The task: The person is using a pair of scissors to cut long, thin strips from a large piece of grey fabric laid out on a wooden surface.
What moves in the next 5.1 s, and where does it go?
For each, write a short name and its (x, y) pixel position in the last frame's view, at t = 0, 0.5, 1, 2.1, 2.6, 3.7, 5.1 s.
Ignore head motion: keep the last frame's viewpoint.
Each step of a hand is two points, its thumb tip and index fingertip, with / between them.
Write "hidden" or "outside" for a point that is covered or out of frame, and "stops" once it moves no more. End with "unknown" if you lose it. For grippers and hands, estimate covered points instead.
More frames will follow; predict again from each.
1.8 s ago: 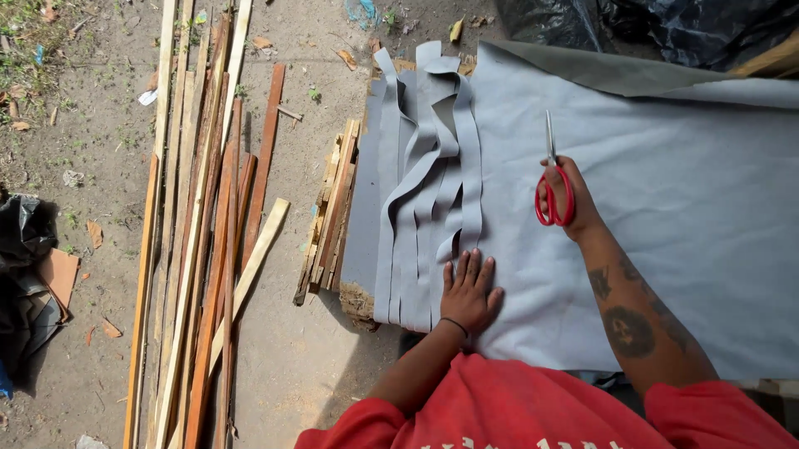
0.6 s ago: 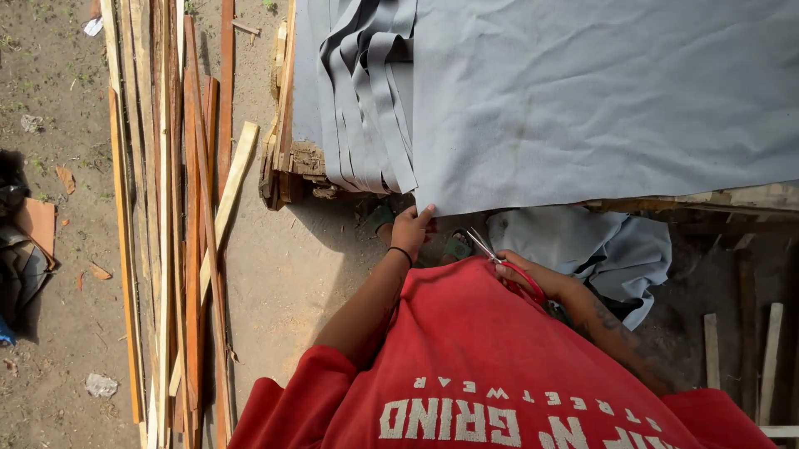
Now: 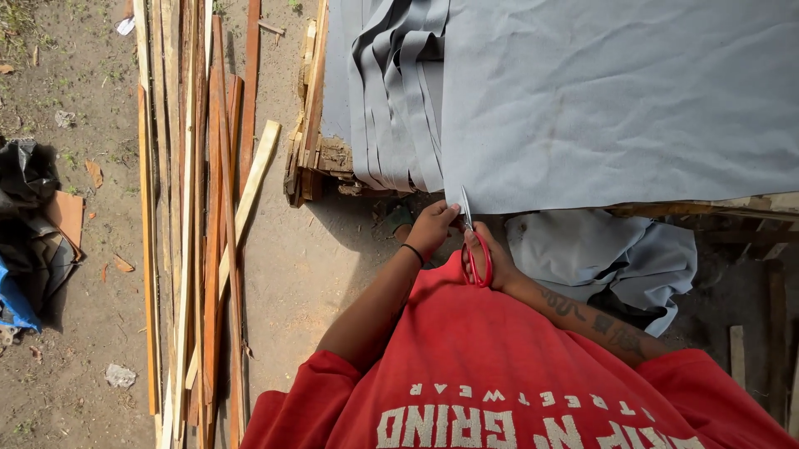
red-handled scissors: (473, 239) (471, 220) (476, 189) (483, 128) (484, 89) (483, 93) outside
large grey fabric sheet: (624, 100) (630, 95) (630, 85) (647, 64) (639, 55) (651, 54) (648, 38)
grey fabric strip: hidden hidden (463, 189) (468, 162) (470, 151) (461, 140) (466, 91)
left hand: (456, 206)/(463, 212) (459, 212)/(465, 218) (462, 217)/(465, 225) (465, 233)/(465, 244) (466, 237)/(466, 248) (468, 93)/(449, 85) (478, 120)/(469, 126)
right hand: (468, 231)/(460, 233) (464, 209)/(464, 209) (467, 176)/(470, 176) (474, 107)/(471, 116) (471, 67)/(470, 81) (472, 66)/(467, 80) outside

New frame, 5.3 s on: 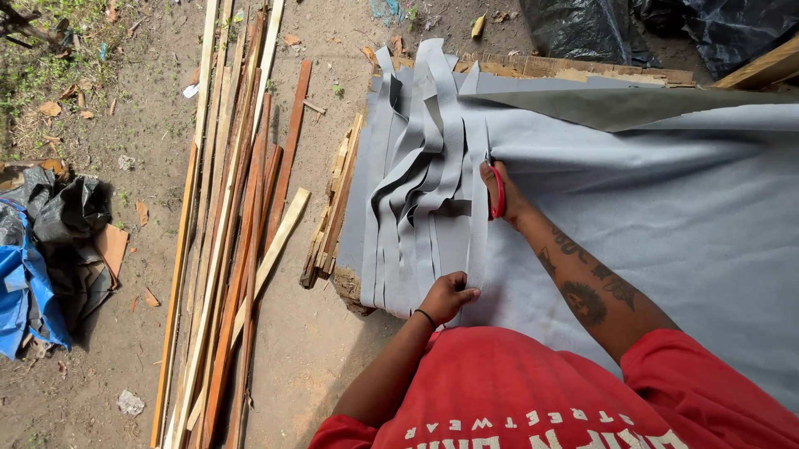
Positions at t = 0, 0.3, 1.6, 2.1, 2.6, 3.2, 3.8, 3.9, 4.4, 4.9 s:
red-handled scissors: (494, 175) (495, 157) (496, 80) (517, 139) (552, 396) outside (474, 418) (474, 425) (476, 408) (477, 382)
large grey fabric sheet: (649, 224) (647, 221) (636, 201) (653, 233) (653, 233) (673, 294) (663, 305) (662, 308) (667, 305) (655, 286)
grey fabric strip: (478, 224) (477, 214) (479, 179) (459, 202) stops
left hand: (480, 292)/(470, 296) (475, 290)/(467, 293) (471, 288)/(452, 292) (433, 241)/(426, 234) (469, 360)/(468, 367) (472, 376)/(471, 363) (462, 394)/(455, 389) (461, 393)/(453, 388) (458, 405)/(450, 398) (459, 415)/(450, 408)
right hand: (483, 162)/(481, 174) (479, 145)/(480, 162) (483, 69)/(490, 89) (505, 135)/(501, 140) (542, 390)/(538, 382) outside/(487, 447) (467, 411)/(462, 406) (467, 416)/(462, 410) (464, 396)/(463, 392) (468, 372)/(468, 368)

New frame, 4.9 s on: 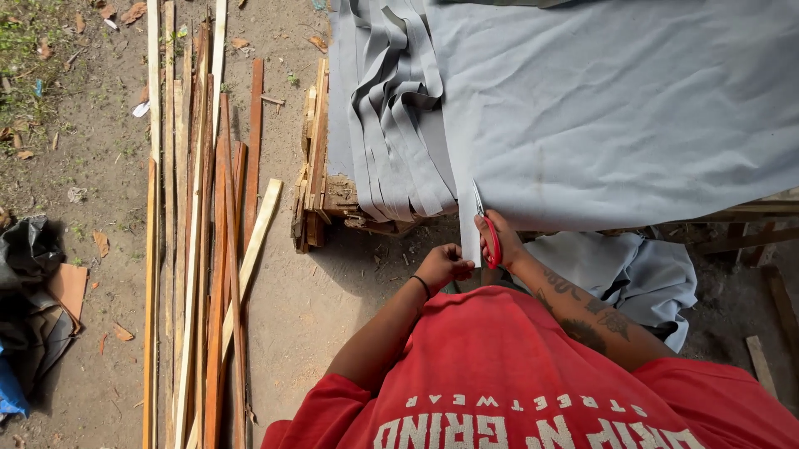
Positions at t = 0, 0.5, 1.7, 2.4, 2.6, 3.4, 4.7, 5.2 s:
red-handled scissors: (487, 227) (485, 199) (480, 133) (474, 99) (475, 89) (464, 46) outside (507, 59)
large grey fabric sheet: (618, 110) (617, 93) (599, 95) (604, 88) (606, 90) (593, 73) (582, 65) (617, 86)
grey fabric strip: (468, 224) (471, 221) (467, 201) (453, 181) (454, 178) (451, 162) (451, 145) (454, 109)
left hand: (477, 262)/(468, 261) (483, 269)/(474, 266) (473, 283)/(466, 282) (460, 286)/(453, 285) (458, 287)/(450, 286) (461, 290)/(453, 287) (465, 292)/(462, 288) (452, 151)/(443, 150)
right hand: (476, 216)/(476, 222) (473, 185)/(474, 198) (469, 116)/(471, 133) (463, 83)/(469, 105) (463, 69)/(464, 92) (453, 23)/(458, 48) outside (499, 48)/(494, 59)

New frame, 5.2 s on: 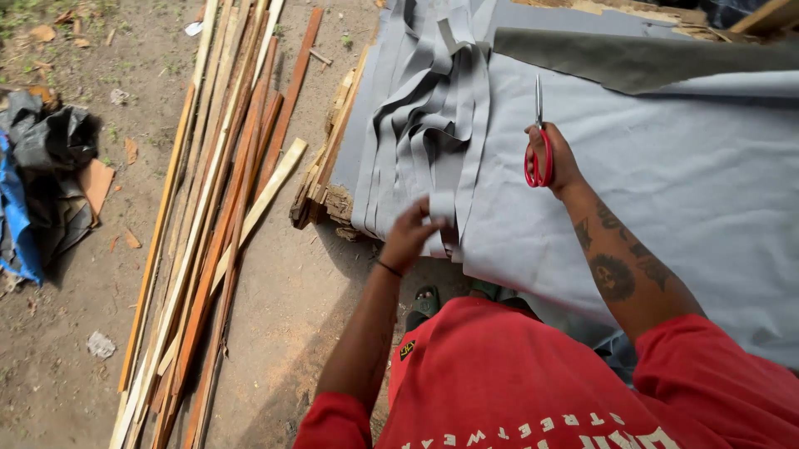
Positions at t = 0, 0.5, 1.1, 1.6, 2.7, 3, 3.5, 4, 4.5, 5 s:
red-handled scissors: (539, 136) (580, 340) (514, 384) (496, 380) (509, 417) (520, 411) (517, 409) (487, 398) (479, 390) (478, 359)
large grey fabric sheet: (643, 187) (643, 187) (688, 251) (675, 262) (679, 249) (670, 262) (698, 285) (645, 308) (632, 310) (635, 313)
grey fabric strip: (474, 156) (401, 134) stops
left hand: (444, 224)/(436, 217) (406, 231)/(383, 225) (484, 295)/(477, 279) (473, 305)/(470, 308) (482, 287)/(476, 286) (476, 306)/(475, 297) (487, 336)/(479, 317) (475, 355)/(472, 334) (471, 354)/(466, 333) (466, 361)/(459, 345)
right hand: (533, 123)/(527, 128) (581, 331)/(572, 323) (506, 382)/(501, 368) (486, 375)/(482, 368) (505, 410)/(496, 398) (513, 406)/(505, 392) (513, 405)/(503, 394) (477, 391)/(475, 384) (473, 380)/(468, 383) (468, 351)/(470, 344)

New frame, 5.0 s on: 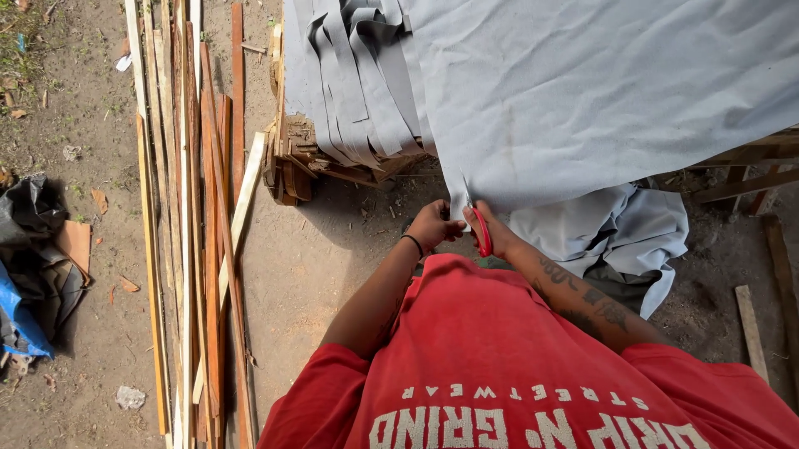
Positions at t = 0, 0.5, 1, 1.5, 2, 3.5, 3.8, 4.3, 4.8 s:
red-handled scissors: (477, 218) (472, 202) (468, 171) (464, 137) (463, 111) (447, 65) (441, 42) (433, 22) outside
large grey fabric sheet: (599, 87) (593, 77) (593, 48) (595, 27) (598, 22) outside outside outside outside
grey fabric strip: (457, 203) (455, 206) (456, 193) (456, 179) (457, 168) (424, 67) (423, 45) stops
left hand: (466, 224)/(456, 215) (465, 235)/(456, 230) (469, 241)/(460, 238) (474, 248)/(462, 244) (477, 254)/(466, 250) (441, 96)/(430, 101) (443, 95)/(432, 100) (439, 109)/(430, 112) (440, 112)/(431, 115)
right hand: (464, 209)/(467, 212) (460, 189)/(461, 198) (453, 156)/(455, 158) (450, 125)/(454, 134) (450, 95)/(453, 108) (433, 52)/(440, 66) (427, 31)/(431, 48) (417, 5)/(422, 23) outside

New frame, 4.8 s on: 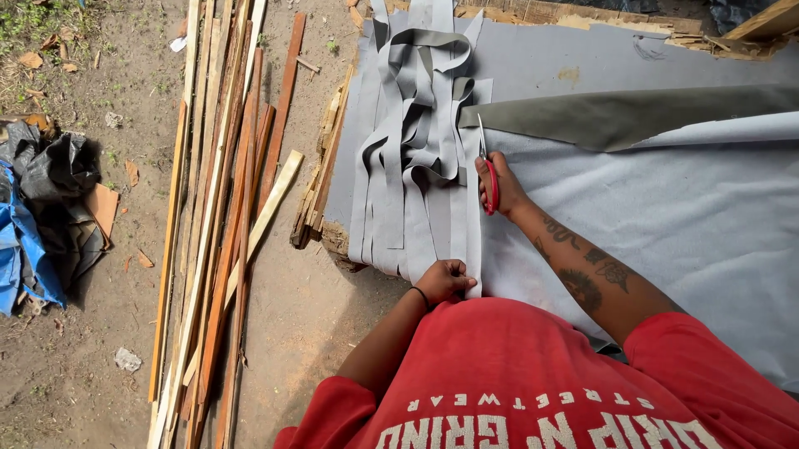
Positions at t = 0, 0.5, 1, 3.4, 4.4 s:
red-handled scissors: (488, 168) (485, 148) (492, 122) outside (500, 394)
large grey fabric sheet: (649, 224) (647, 226) (653, 233) (764, 254) (663, 349)
grey fabric strip: (472, 206) (473, 203) (471, 198) (465, 153) (465, 153)
left hand: (476, 286)/(466, 282) (475, 287)/(465, 283) (475, 281)/(465, 278) (581, 192)/(580, 175) (482, 314)/(480, 320)
right hand: (475, 158)/(477, 166) (473, 138)/(476, 145) (478, 114)/(484, 120) outside (491, 382)/(493, 364)

